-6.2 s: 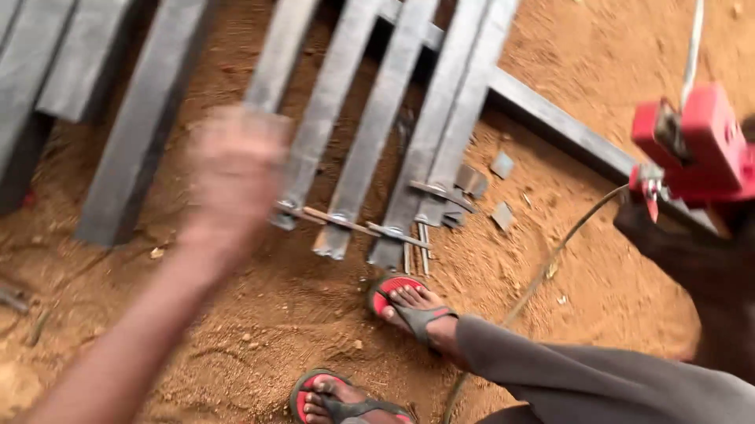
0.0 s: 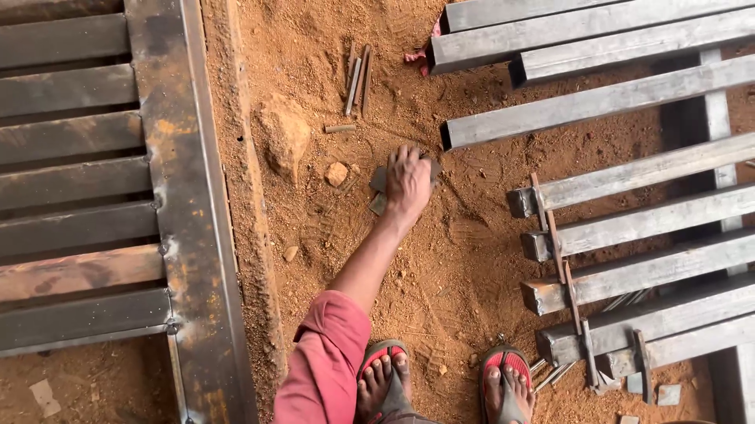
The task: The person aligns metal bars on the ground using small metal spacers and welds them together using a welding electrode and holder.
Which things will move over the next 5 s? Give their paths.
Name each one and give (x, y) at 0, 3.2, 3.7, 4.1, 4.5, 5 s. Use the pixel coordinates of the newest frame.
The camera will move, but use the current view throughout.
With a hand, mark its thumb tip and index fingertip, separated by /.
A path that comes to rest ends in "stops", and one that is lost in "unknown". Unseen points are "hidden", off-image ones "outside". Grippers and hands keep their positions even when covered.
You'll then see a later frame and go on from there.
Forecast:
red electrode holder with welding rod: hidden hidden hidden hidden (557, 218) (526, 218)
small square metal plate: (432, 170) (443, 137) (441, 134) (432, 130) (419, 137) (413, 138)
left hand: (436, 180)/(421, 167) (444, 138)/(438, 137) (442, 138)/(437, 140) (439, 142)/(435, 140) (425, 151)/(420, 151) (432, 172)/(408, 144)

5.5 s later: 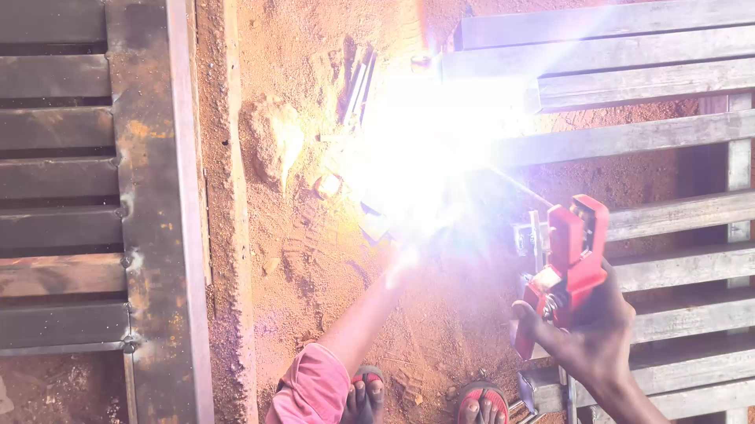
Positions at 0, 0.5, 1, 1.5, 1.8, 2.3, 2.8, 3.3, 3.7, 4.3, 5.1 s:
red electrode holder with welding rod: (566, 269) (562, 270) (562, 271) (562, 269) (561, 272) (580, 277) (555, 320) (543, 301) (540, 300) (543, 300) (557, 316)
left hand: (460, 208)/(430, 165) (457, 212)/(438, 166) (459, 212)/(431, 167) (457, 216)/(433, 166) (458, 216)/(436, 167) (451, 212)/(437, 166) (420, 171)/(429, 168) (426, 168)/(428, 169) (427, 170)/(435, 171) (384, 174)/(366, 161) (346, 217)/(334, 211)
right hand: (524, 309)/(562, 264) (521, 308)/(558, 263) (524, 306)/(556, 265) (523, 307)/(557, 266) (522, 310)/(559, 266) (529, 309)/(569, 262) (538, 346)/(544, 278) (523, 328)/(523, 263) (520, 324)/(525, 268) (523, 322)/(529, 267) (538, 338)/(559, 278)

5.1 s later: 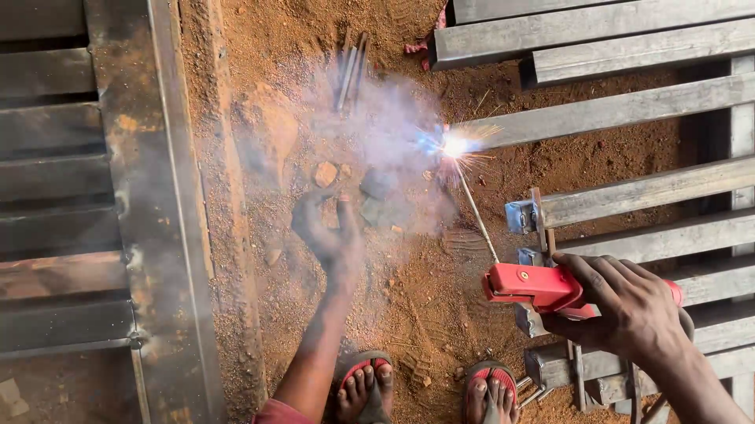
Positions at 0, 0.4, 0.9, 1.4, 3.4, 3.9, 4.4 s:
red electrode holder with welding rod: (566, 290) (567, 292) (564, 293) (563, 292) hidden (613, 284) (535, 247)
long square steel tube: (602, 113) (602, 113) (602, 113) (602, 113) (715, 112) (614, 130) (614, 130)
left hand: (345, 200)/(332, 195) (343, 199)/(331, 195) (344, 199)/(332, 196) (342, 199)/(332, 197) (526, 149)/(500, 128) (456, 100)/(443, 99) (359, 168)/(380, 161)

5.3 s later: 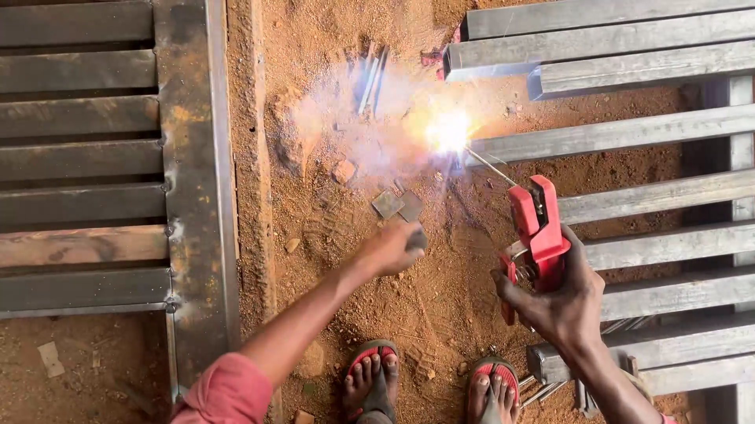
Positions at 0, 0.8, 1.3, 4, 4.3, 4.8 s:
red electrode holder with welding rod: (537, 244) (530, 246) (564, 258) (743, 339) (698, 313) (690, 311)
small dark square metal plate: (415, 240) (402, 243) (392, 246) stops
short grey metal rod: (368, 86) (368, 86) (368, 86) (512, 109) (459, 170) (447, 168)
left hand: (419, 251)/(418, 243) (388, 248)/(381, 222) (362, 108)/(358, 99) (514, 130)/(500, 138) (466, 190)/(472, 186) (453, 199)/(457, 196)
right hand: (501, 276)/(546, 227) (498, 280)/(540, 225) (521, 285)/(567, 239) (669, 341)/(698, 331) (638, 334)/(683, 319) (636, 333)/(675, 300)

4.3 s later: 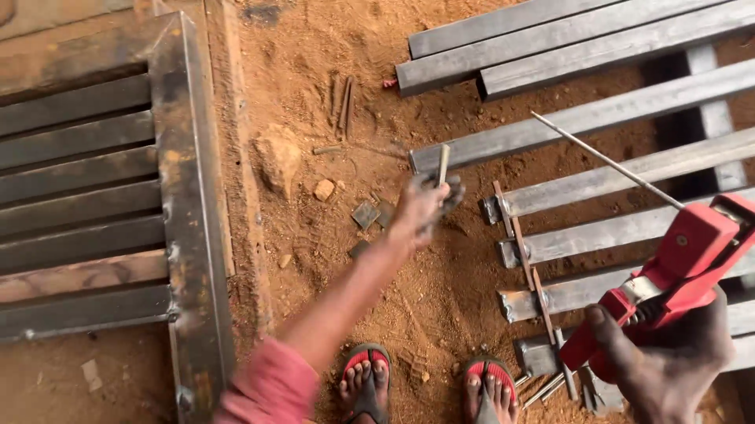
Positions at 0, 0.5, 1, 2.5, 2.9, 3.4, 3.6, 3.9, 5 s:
red electrode holder with welding rod: (667, 280) (646, 277) (564, 235) (515, 231) (512, 231) (510, 234) (511, 234) (514, 231) (506, 226)
short grey metal rod: (442, 166) (433, 169) (421, 144) (415, 143) stops
left hand: (447, 184)/(453, 179) (440, 195)/(443, 192) (428, 176)/(429, 179) (419, 175)/(419, 177) stops
right hand: (601, 308)/(657, 289) (586, 305)/(637, 269) (538, 246)/(555, 228) (486, 246)/(511, 226) (483, 246)/(509, 226) (483, 249)/(507, 231) (484, 248)/(509, 231) (488, 245)/(511, 227) (471, 255)/(509, 212)

